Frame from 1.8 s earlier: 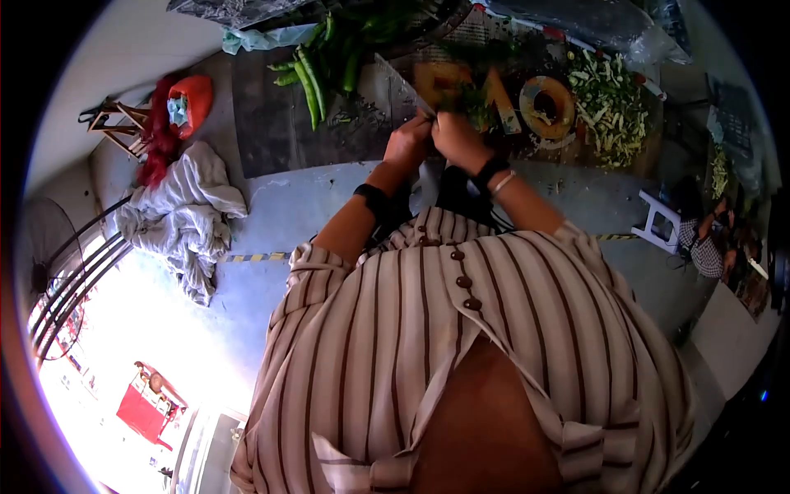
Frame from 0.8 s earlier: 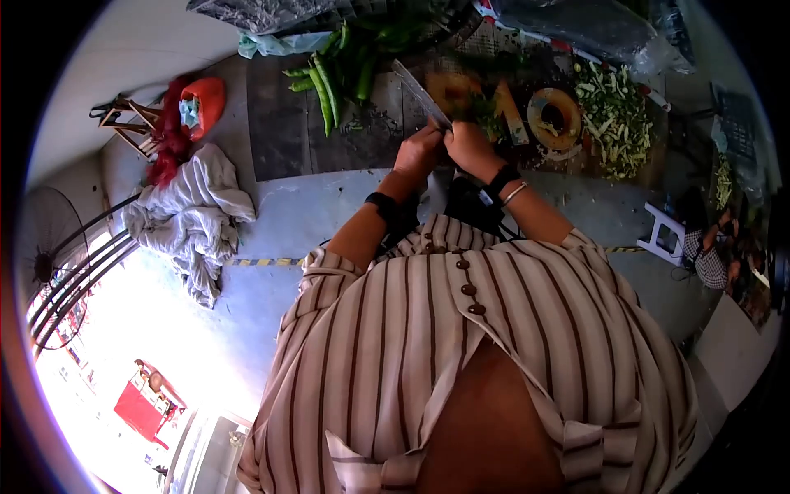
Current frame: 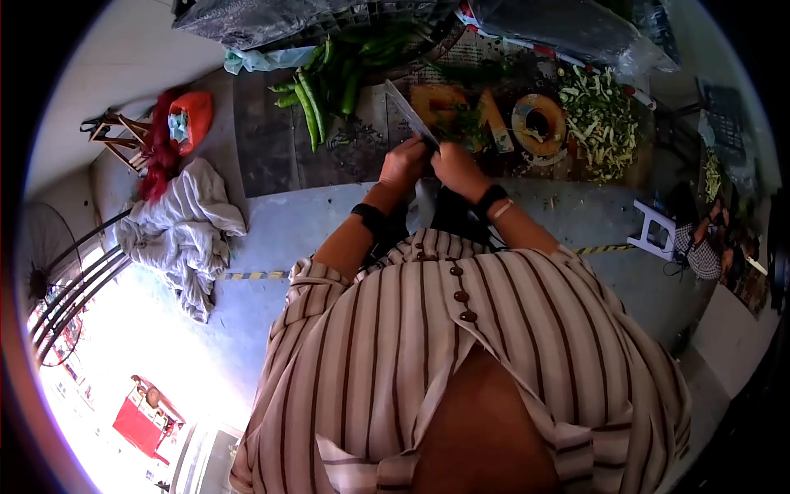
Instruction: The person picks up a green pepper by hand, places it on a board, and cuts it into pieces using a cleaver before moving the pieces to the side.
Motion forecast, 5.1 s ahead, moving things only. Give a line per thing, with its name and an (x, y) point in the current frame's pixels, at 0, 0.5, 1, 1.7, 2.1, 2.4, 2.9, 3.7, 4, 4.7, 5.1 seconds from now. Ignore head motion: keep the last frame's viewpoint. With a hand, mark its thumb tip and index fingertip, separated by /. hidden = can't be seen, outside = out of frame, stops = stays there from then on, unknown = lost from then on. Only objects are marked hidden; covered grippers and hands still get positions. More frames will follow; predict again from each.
steel cleaver: (411, 114) (498, 107) (512, 134) (476, 141) (470, 147) (498, 139) (514, 150) (437, 114) (433, 136) (413, 132) (403, 121)
long dark green pepper: (465, 73) (465, 73) (465, 73) (465, 73) (465, 73) (465, 73) (477, 73) (393, 154) (379, 155) stops
left hand: (429, 154)/(429, 149) (429, 145)/(426, 117) (457, 128)/(459, 103) (376, 54)/(375, 29) (372, 51)/(376, 30) (409, 89)/(412, 60) (448, 82)/(458, 62) (371, 166)/(377, 143) (405, 152)/(419, 137) stops
right hand: (433, 155)/(438, 158) (498, 152)/(501, 162) (514, 176)/(516, 191) (490, 182)/(497, 187) (485, 185)/(490, 188) (501, 179)/(501, 191) (511, 187)/(511, 202) (457, 153)/(466, 159) (455, 160)/(460, 160) (453, 164)/(457, 163) (445, 156)/(445, 155)

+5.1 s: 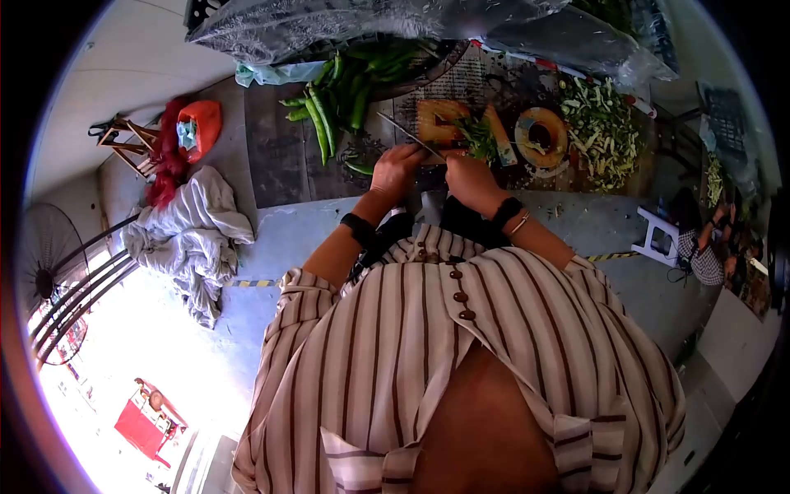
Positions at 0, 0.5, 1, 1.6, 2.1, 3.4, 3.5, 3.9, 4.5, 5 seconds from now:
steel cleaver: (411, 136) (419, 134) (411, 126) (490, 114) (544, 146) (454, 149) (452, 149) (452, 146) (454, 154) (443, 152)
long dark green pepper: (384, 167) (389, 164) (390, 163) (394, 159) (410, 155) stops
left hand: (413, 166)/(425, 152) (419, 165)/(433, 153) (419, 164)/(433, 153) (424, 151)/(429, 131) (456, 139)/(457, 129) (404, 164)/(410, 147) stops
right hand: (452, 170)/(452, 169) (453, 170)/(453, 170) (441, 163)/(444, 164) (495, 152)/(498, 162) (535, 182)/(530, 194) (462, 181)/(468, 196) (460, 180)/(467, 195) (460, 177)/(467, 194) (461, 181)/(466, 201) (450, 179)/(458, 197)

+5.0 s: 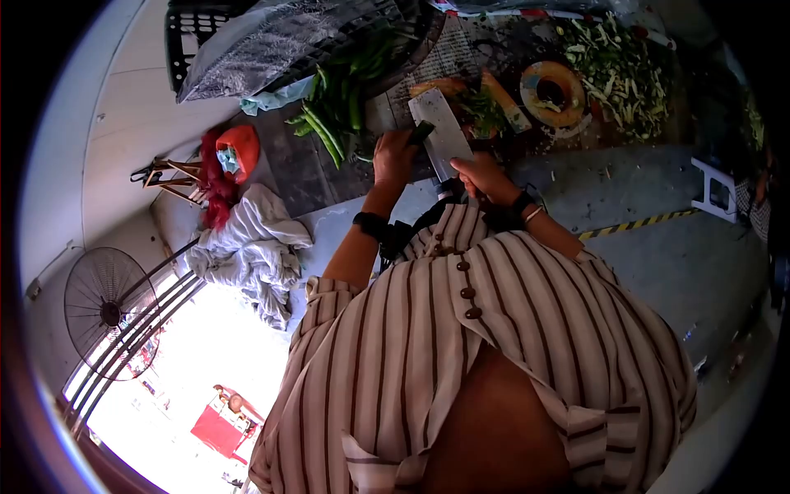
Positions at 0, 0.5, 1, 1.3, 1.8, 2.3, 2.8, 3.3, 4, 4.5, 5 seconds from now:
steel cleaver: (441, 133) (439, 135) (434, 139) (433, 142) (431, 143) (435, 141) (420, 150) (425, 144) (416, 150) stops
left hand: (414, 150)/(412, 132) (394, 164)/(391, 151) (394, 162)/(392, 150) (394, 162)/(392, 150) (394, 162)/(391, 149) (377, 165)/(379, 152) (380, 164)/(381, 152) (370, 166)/(371, 155) (381, 163)/(380, 153) (374, 161)/(375, 154) (381, 158)/(380, 154)
right hand: (454, 160)/(468, 177) (453, 161)/(468, 178) (449, 166)/(462, 183) (445, 168)/(456, 185) (443, 169)/(451, 187) (446, 165)/(461, 182) (435, 175)/(449, 193) (440, 169)/(455, 187) (431, 174)/(450, 188) (434, 175)/(446, 190) (429, 175)/(442, 189)

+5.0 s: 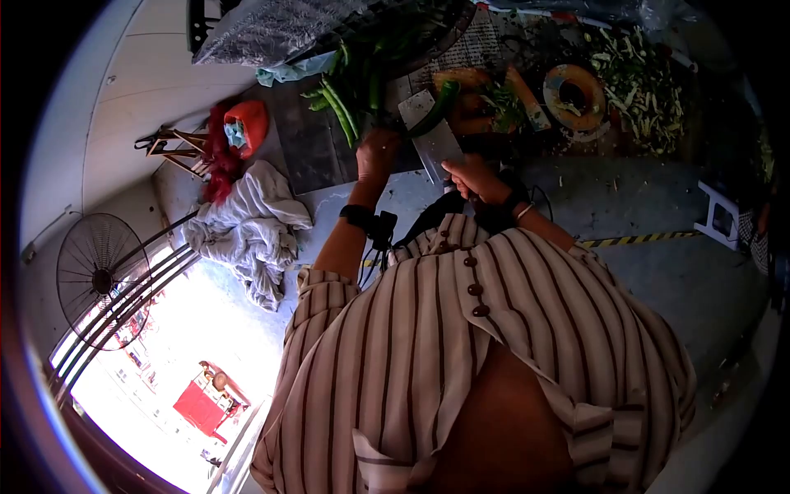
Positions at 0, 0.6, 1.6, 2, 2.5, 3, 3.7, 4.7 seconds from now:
steel cleaver: (431, 135) (421, 132) (419, 133) (462, 116) (541, 107) (541, 116) (504, 114) (449, 118)
long dark green pepper: (428, 121) (422, 109) (420, 103) (425, 99) (429, 99) (444, 121) (440, 127) (438, 132)
left hand: (396, 141)/(396, 137) (395, 140)/(396, 134) (396, 139)/(395, 134) (396, 139)/(395, 133) (407, 110)/(428, 90) (432, 116)/(444, 94) (430, 136)/(425, 118) (442, 134)/(449, 125)
right hand: (444, 163)/(455, 179) (433, 160)/(447, 173) (431, 160)/(440, 172) (472, 147)/(482, 160) (540, 139)/(542, 158) (539, 150)/(538, 164) (510, 153)/(513, 167) (488, 155)/(489, 150)

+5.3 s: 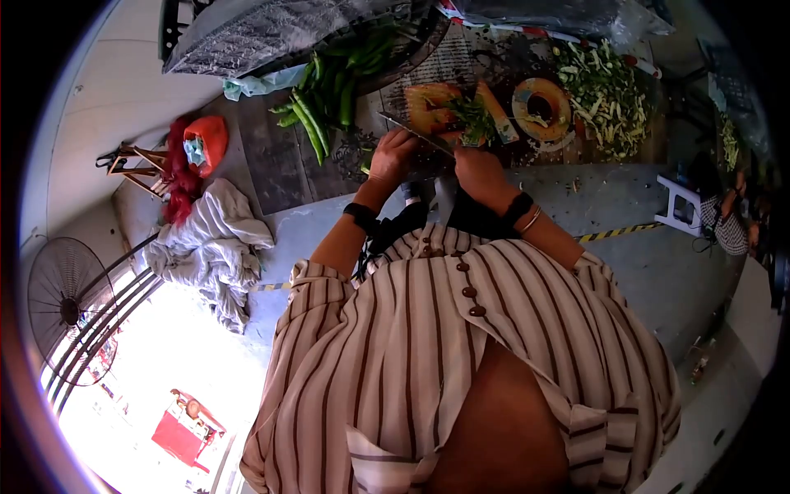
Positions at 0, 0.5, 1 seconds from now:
steel cleaver: (417, 133) (413, 122) (435, 106)
right hand: (459, 163)/(461, 159) (451, 150)/(454, 152) (460, 143)/(466, 147)

